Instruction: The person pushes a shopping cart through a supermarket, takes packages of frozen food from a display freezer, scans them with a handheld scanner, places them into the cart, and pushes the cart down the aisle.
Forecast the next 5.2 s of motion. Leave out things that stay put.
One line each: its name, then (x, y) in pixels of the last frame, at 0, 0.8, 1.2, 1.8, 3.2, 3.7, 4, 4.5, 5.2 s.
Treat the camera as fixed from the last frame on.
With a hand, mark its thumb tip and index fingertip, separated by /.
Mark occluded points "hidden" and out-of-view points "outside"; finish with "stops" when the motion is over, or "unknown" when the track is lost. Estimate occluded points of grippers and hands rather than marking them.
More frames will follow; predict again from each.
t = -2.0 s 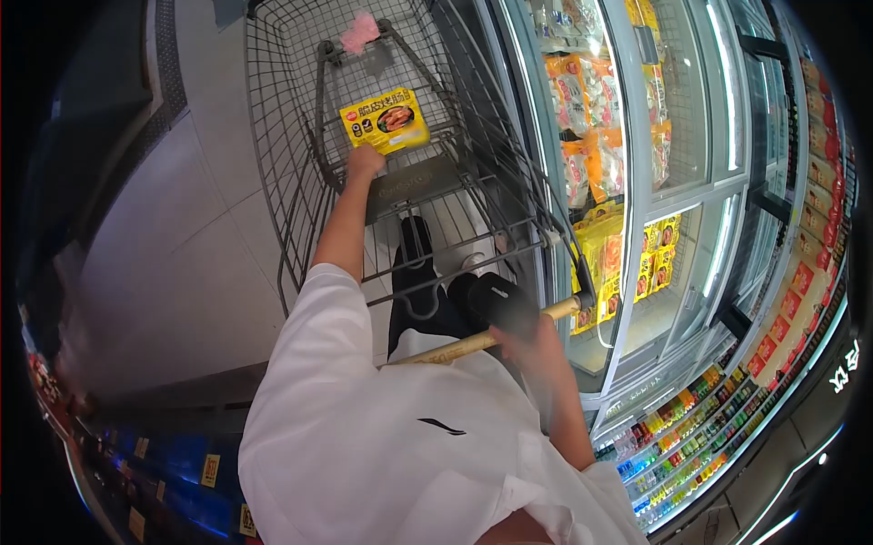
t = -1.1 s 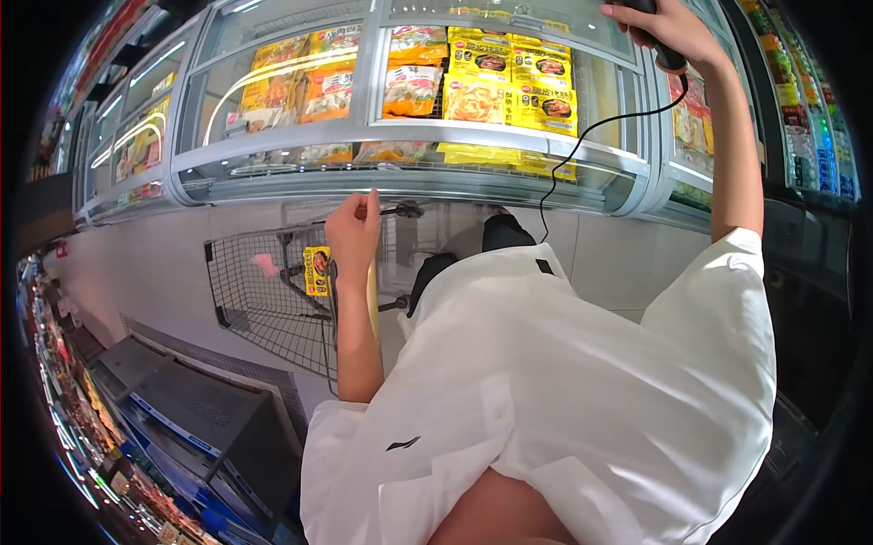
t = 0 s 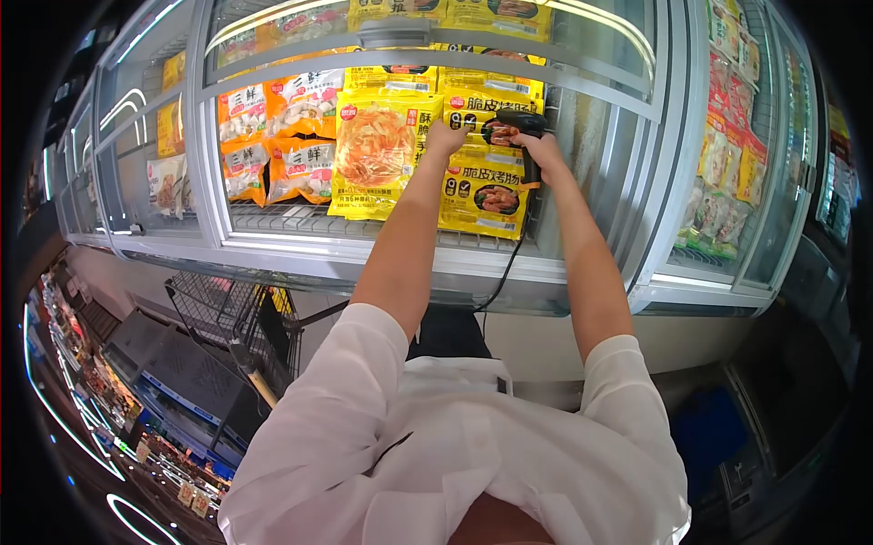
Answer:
black and orange handheld barcode scanner: (527, 136) (480, 321) (260, 442) (241, 480) (252, 430) (250, 430) (246, 463) (506, 344) (534, 89)
yellow frozen sausage package: (491, 123) (339, 366) (272, 451) (241, 463) (264, 314) (266, 300) stops
yellow frozen sausage package: hidden hidden hidden hidden hidden hidden hidden (336, 195) (492, 57)
left hand: (474, 126)/(457, 130) (322, 355)/(327, 315) (281, 455)/(279, 438) (254, 477)/(252, 470) (265, 332)/(265, 326) (278, 327)/(280, 325) (226, 359)/(231, 354) (254, 338)/(261, 323) (458, 66)/(436, 69)
right hand: (515, 139)/(516, 139) (477, 348)/(457, 317) (278, 455)/(272, 440) (252, 486)/(253, 479) (261, 441)/(259, 432) (259, 447)/(254, 434) (257, 484)/(257, 471) (512, 401)/(559, 376) (516, 74)/(528, 72)

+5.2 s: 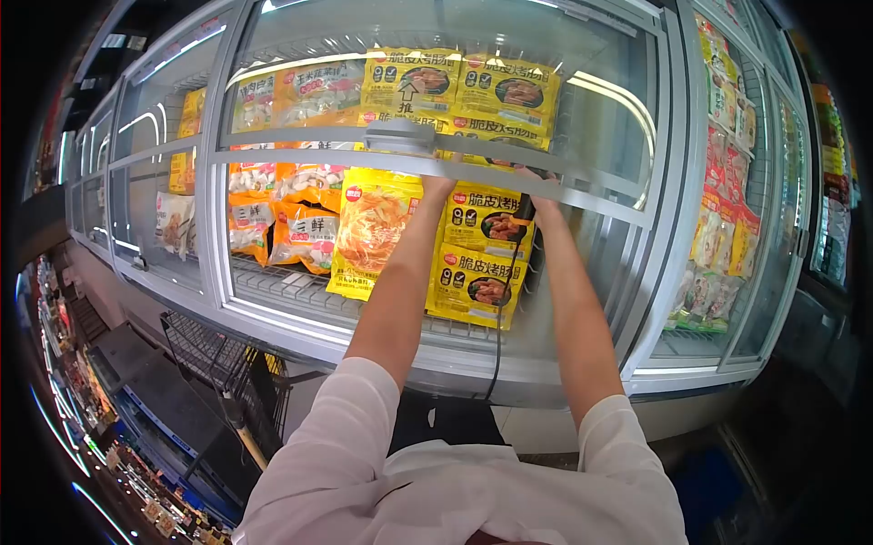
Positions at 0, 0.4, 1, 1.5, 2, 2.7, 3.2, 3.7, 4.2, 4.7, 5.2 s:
black and orange handheld barcode scanner: (532, 184) (535, 192) (484, 304) (301, 426) (195, 482) (177, 493) (189, 489) stops
yellow frozen sausage package: (494, 150) (491, 157) (365, 322) (265, 438) (215, 483) (208, 488) (202, 475) (203, 469) stops
left hand: (461, 155)/(440, 155) (472, 164)/(460, 171) (368, 344)/(366, 311) (264, 458)/(258, 423) (219, 490)/(219, 477) (218, 499)/(218, 493) (206, 488)/(206, 480) stops
right hand: (516, 169)/(528, 164) (513, 184)/(525, 182) (473, 323)/(470, 299) (307, 444)/(301, 421) (208, 496)/(200, 478) (187, 503)/(184, 491) (204, 506)/(194, 485) (197, 505)/(174, 479) (199, 505)/(176, 480) (199, 506)/(177, 482) (199, 508)/(189, 487)

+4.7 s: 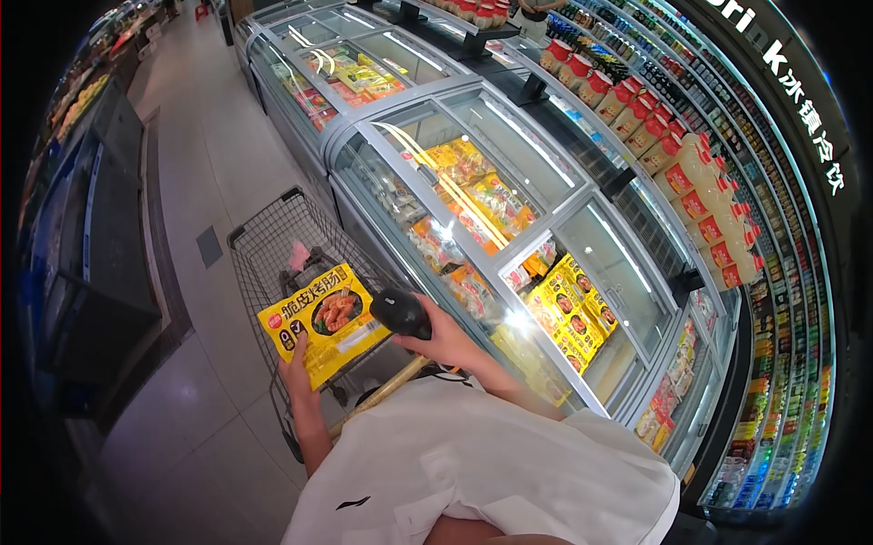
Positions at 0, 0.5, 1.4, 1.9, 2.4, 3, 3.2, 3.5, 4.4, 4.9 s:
black and orange handheld barcode scanner: (401, 315) (402, 316) (394, 335) (387, 320) (324, 257) (323, 283) (337, 287) (492, 270) (593, 326) (571, 320)
yellow frozen sausage package: (325, 323) (324, 324) (302, 315) (301, 318) (321, 322) (335, 312) stops
right hand: (398, 341)/(407, 295) (397, 342)/(404, 316) (385, 351)/(388, 348) (378, 333)/(381, 334) (338, 246)/(312, 266) (329, 273)/(318, 292) (342, 279)/(334, 300) (503, 268)/(480, 285) (587, 326)/(584, 326) (580, 323)/(577, 321)

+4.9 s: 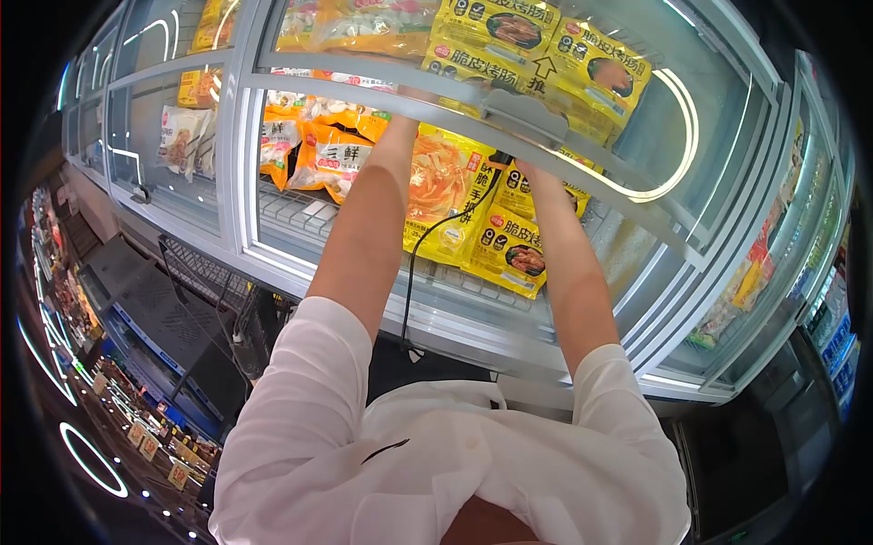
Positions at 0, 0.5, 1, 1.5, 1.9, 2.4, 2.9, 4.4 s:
black and orange handheld barcode scanner: (511, 129) (539, 180) (402, 394) (187, 455) (202, 443) (184, 448) (131, 454) (205, 287)
yellow frozen sausage package: (471, 79) (462, 143) (297, 360) (197, 440) (207, 424) (193, 411) (180, 398) (211, 323)
left hand: (447, 83)/(433, 62) (435, 125)/(419, 97) (281, 362)/(288, 338) (204, 449)/(201, 436) (213, 436)/(213, 428) unknown
right hand: (535, 128)/(529, 124) (521, 163)/(524, 160) (385, 413)/(397, 386) (200, 460)/(191, 446) (213, 452)/(214, 444) (192, 453)/(190, 443) (138, 455)/(133, 442) (205, 300)/(211, 289)

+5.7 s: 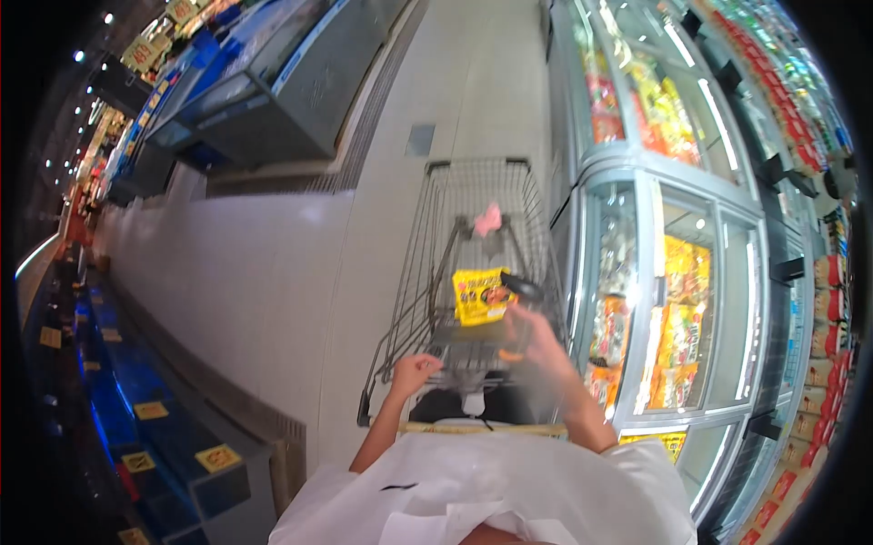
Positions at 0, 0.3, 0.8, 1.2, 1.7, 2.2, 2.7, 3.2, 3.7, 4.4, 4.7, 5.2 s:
black and orange handheld barcode scanner: (520, 300) (494, 406) (471, 516) outside outside (622, 535) (632, 520) (622, 525) (602, 538) outside outside (514, 514)
yellow frozen sausage package: hidden hidden hidden hidden hidden hidden (633, 503) (630, 504) (609, 513) (618, 542) (562, 535) (445, 492)
left hand: (441, 366)/(436, 364) (435, 368)/(433, 364) (448, 404)/(442, 378) (543, 450)/(541, 443) (617, 511)/(596, 510) (620, 506)/(612, 501) (638, 493)/(633, 489) (651, 489)/(648, 488) (617, 504)/(619, 497) (602, 543)/(610, 535) (519, 535)/(534, 520) (411, 488)/(421, 475)
right hand: (516, 305)/(511, 312) (493, 421)/(480, 414) (456, 536)/(466, 519) outside outside (623, 532)/(619, 533) (626, 521)/(624, 518) (623, 526)/(622, 521) (609, 534)/(603, 533) outside outside/(585, 544) (474, 516)/(504, 498)

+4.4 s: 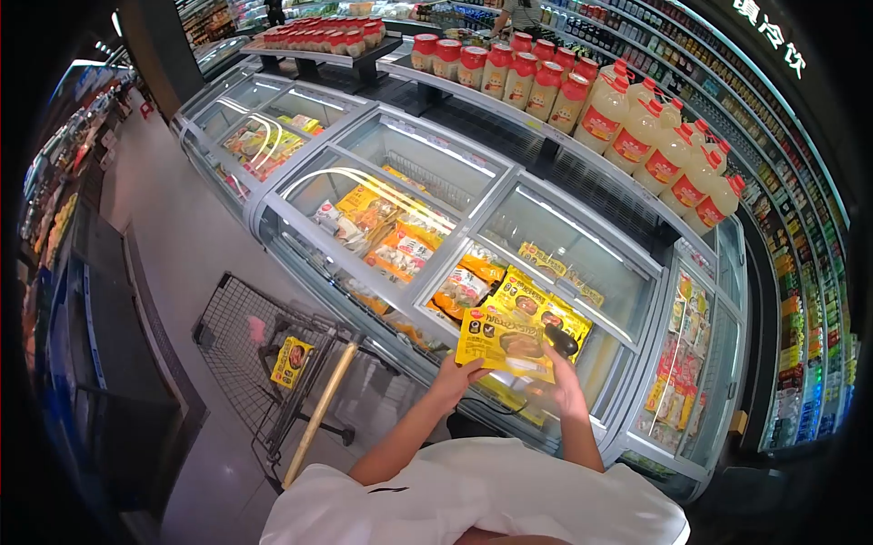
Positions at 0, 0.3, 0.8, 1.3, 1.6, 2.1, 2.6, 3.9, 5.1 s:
black and orange handheld barcode scanner: (559, 343) (462, 380) (302, 412) (274, 364) (263, 335) (247, 301) (240, 304) (265, 322) (570, 407)
yellow frozen sausage package: (507, 342) (392, 391) (294, 450) (241, 404) (226, 369) (234, 361) (263, 375) (283, 365) (283, 365)
left hand: (482, 360)/(485, 350) (365, 429)/(361, 410) (290, 477)/(292, 466) (244, 426)/(242, 419) (228, 389)/(227, 386) (234, 378)/(234, 377) (256, 381)/(259, 383) (262, 390)/(272, 404) (350, 407)/(342, 422)
right hand: (545, 348)/(539, 347) (431, 403)/(442, 378) (299, 442)/(300, 413) (271, 375)/(280, 374) (257, 347)/(269, 346) (241, 313)/(257, 311) (237, 311)/(240, 313) (262, 323)/(263, 329) (570, 403)/(553, 400)

